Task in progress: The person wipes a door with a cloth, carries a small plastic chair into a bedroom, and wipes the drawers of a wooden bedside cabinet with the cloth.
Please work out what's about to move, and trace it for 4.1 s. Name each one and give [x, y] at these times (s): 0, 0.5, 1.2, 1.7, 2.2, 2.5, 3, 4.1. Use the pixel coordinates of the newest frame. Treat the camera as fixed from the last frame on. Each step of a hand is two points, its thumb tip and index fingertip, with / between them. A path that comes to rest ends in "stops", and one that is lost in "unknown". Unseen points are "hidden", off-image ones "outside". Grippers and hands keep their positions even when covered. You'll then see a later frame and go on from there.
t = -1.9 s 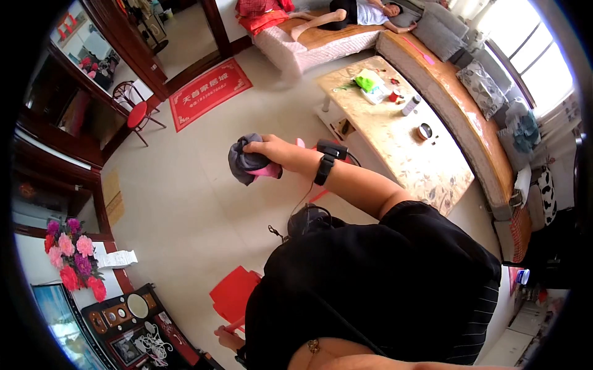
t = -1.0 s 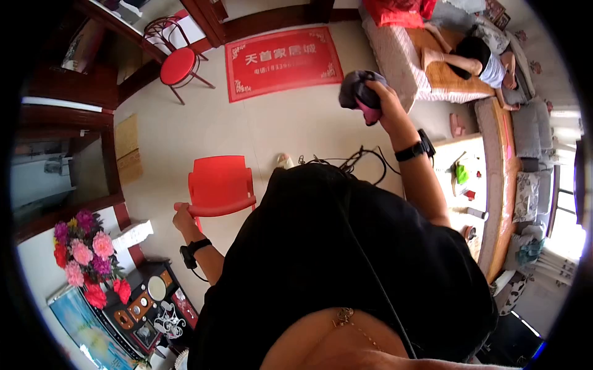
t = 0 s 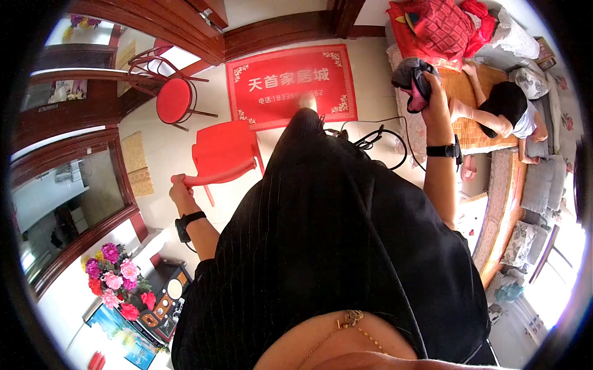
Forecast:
grey and pink cloth: [412, 82] [403, 55] outside outside hidden hidden hidden hidden
small red plastic chair: [225, 154] [227, 134] [218, 96] [214, 52] outside outside outside hidden
left hand: [182, 173]/[183, 178] [191, 155]/[194, 159] [196, 117]/[196, 123] [203, 65]/[205, 75] outside outside outside unknown
right hand: [427, 73]/[419, 69] [413, 44]/[407, 43] outside outside unknown

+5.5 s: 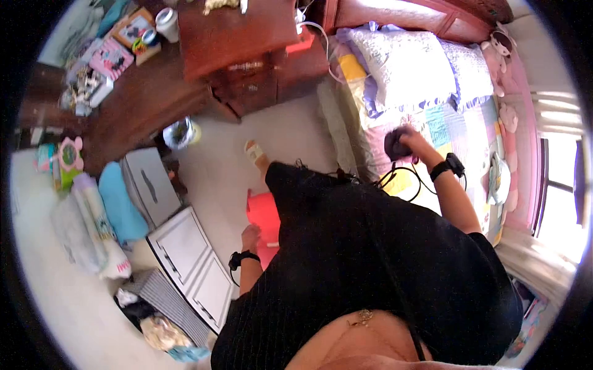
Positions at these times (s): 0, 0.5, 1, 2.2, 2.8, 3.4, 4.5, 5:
grey and pink cloth: [398, 144] [382, 174] [366, 201] [329, 59] [323, 68] [296, 83] [309, 84] [315, 83]
left hand: [258, 228]/[258, 223] [224, 181]/[226, 182] [255, 142]/[253, 147] [294, 104]/[294, 103] [278, 90]/[278, 91] [275, 85]/[271, 88] [298, 100]/[296, 99] [303, 104]/[300, 102]
right hand: [398, 142]/[393, 135] [344, 191]/[340, 184] [361, 186]/[359, 189] [329, 66]/[334, 57] [324, 68]/[323, 58] [293, 90]/[299, 80] [304, 91]/[314, 82] [311, 89]/[320, 81]

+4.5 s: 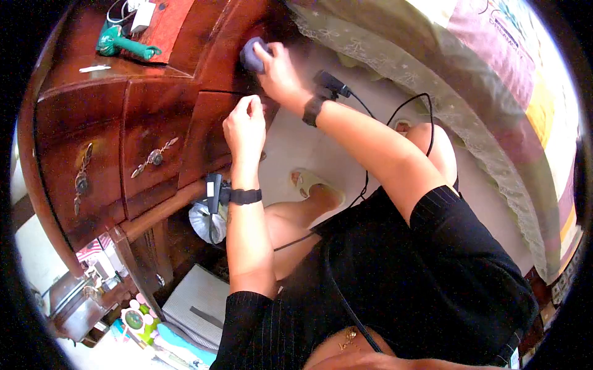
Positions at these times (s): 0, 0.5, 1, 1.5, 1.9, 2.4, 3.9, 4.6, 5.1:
grey and pink cloth: [254, 55] [260, 42] [257, 50] [254, 48] [261, 40] [259, 40] [262, 61] [249, 47] [249, 47]
left hand: [256, 97]/[256, 97] [274, 93]/[271, 94] [263, 92]/[262, 92] [256, 94]/[254, 94] [257, 94]/[256, 93] [260, 96]/[258, 97] [241, 115]/[243, 118] [238, 116]/[238, 119] [239, 116]/[238, 119]
right hand: [261, 71]/[256, 43] [267, 57]/[265, 31] [266, 63]/[257, 41] [262, 61]/[261, 38] [268, 53]/[268, 29] [266, 55]/[262, 33] [264, 72]/[265, 46] [253, 59]/[255, 27] [254, 59]/[254, 28]

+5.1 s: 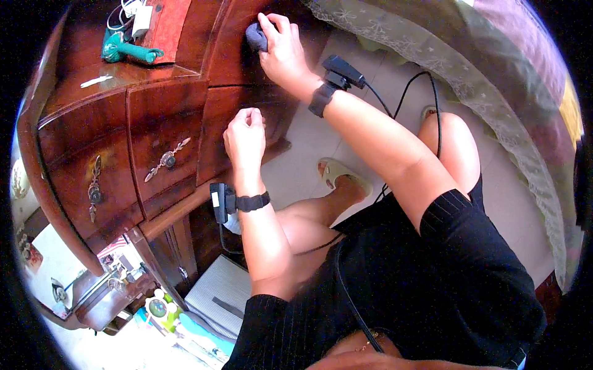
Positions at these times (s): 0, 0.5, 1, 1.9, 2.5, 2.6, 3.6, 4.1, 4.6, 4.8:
grey and pink cloth: [257, 37] [255, 38] [258, 37] [250, 6] outside outside [259, 66] [303, 28] [288, 83] [296, 57]
left hand: [254, 110]/[254, 113] [254, 107]/[253, 110] [258, 105]/[257, 108] [256, 108]/[256, 112] [261, 112]/[261, 113] [259, 115]/[258, 115] [260, 124]/[259, 125] [271, 117]/[268, 118] [275, 110]/[272, 111] [275, 112]/[272, 112]
right hand: [264, 49]/[260, 16] [264, 50]/[259, 16] [265, 45]/[262, 13] [241, 6]/outside outside outside [272, 74]/[263, 48] [299, 40]/[301, 18] [295, 78]/[296, 61] [298, 63]/[300, 44]

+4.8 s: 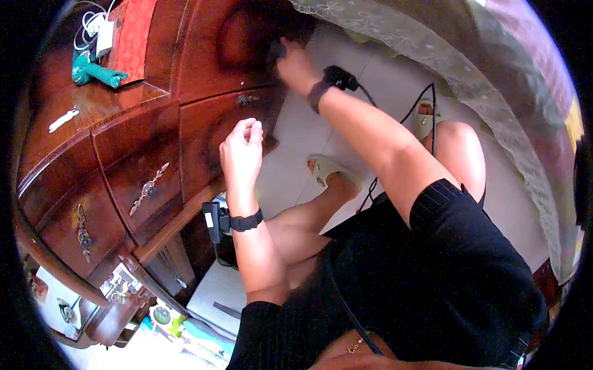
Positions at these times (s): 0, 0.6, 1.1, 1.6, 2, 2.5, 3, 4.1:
grey and pink cloth: [276, 55] [275, 68] [276, 68] [277, 66] [280, 76] [247, 70] [293, 45] [322, 34]
right hand: [279, 63]/[280, 41] [282, 67]/[278, 43] [282, 66]/[279, 43] [282, 64]/[279, 42] [283, 69]/[281, 54] [244, 66]/[252, 50] [280, 44]/[293, 39] [307, 37]/[311, 30]

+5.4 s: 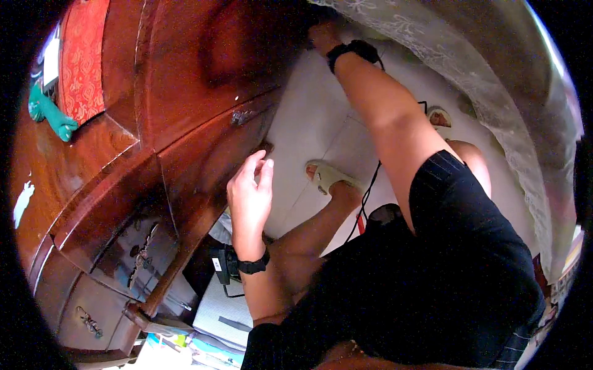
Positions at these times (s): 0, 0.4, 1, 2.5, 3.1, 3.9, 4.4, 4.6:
grey and pink cloth: [313, 35] [279, 110] [268, 96] [243, 214] [207, 178] [213, 173] [194, 208] [195, 223]
left hand: [267, 162]/[260, 152] [275, 164]/[268, 156] [258, 175]/[251, 166] [240, 217]/[219, 200] [224, 187]/[221, 163] [230, 183]/[224, 157] [203, 219]/[191, 200] [206, 228]/[194, 210]
right hand: [310, 22]/[313, 15] [273, 105]/[273, 101] [264, 99]/[266, 91] [288, 227]/[287, 202] [306, 206]/[303, 194] [320, 194]/[316, 179] [307, 204]/[300, 182] [301, 205]/[293, 183]

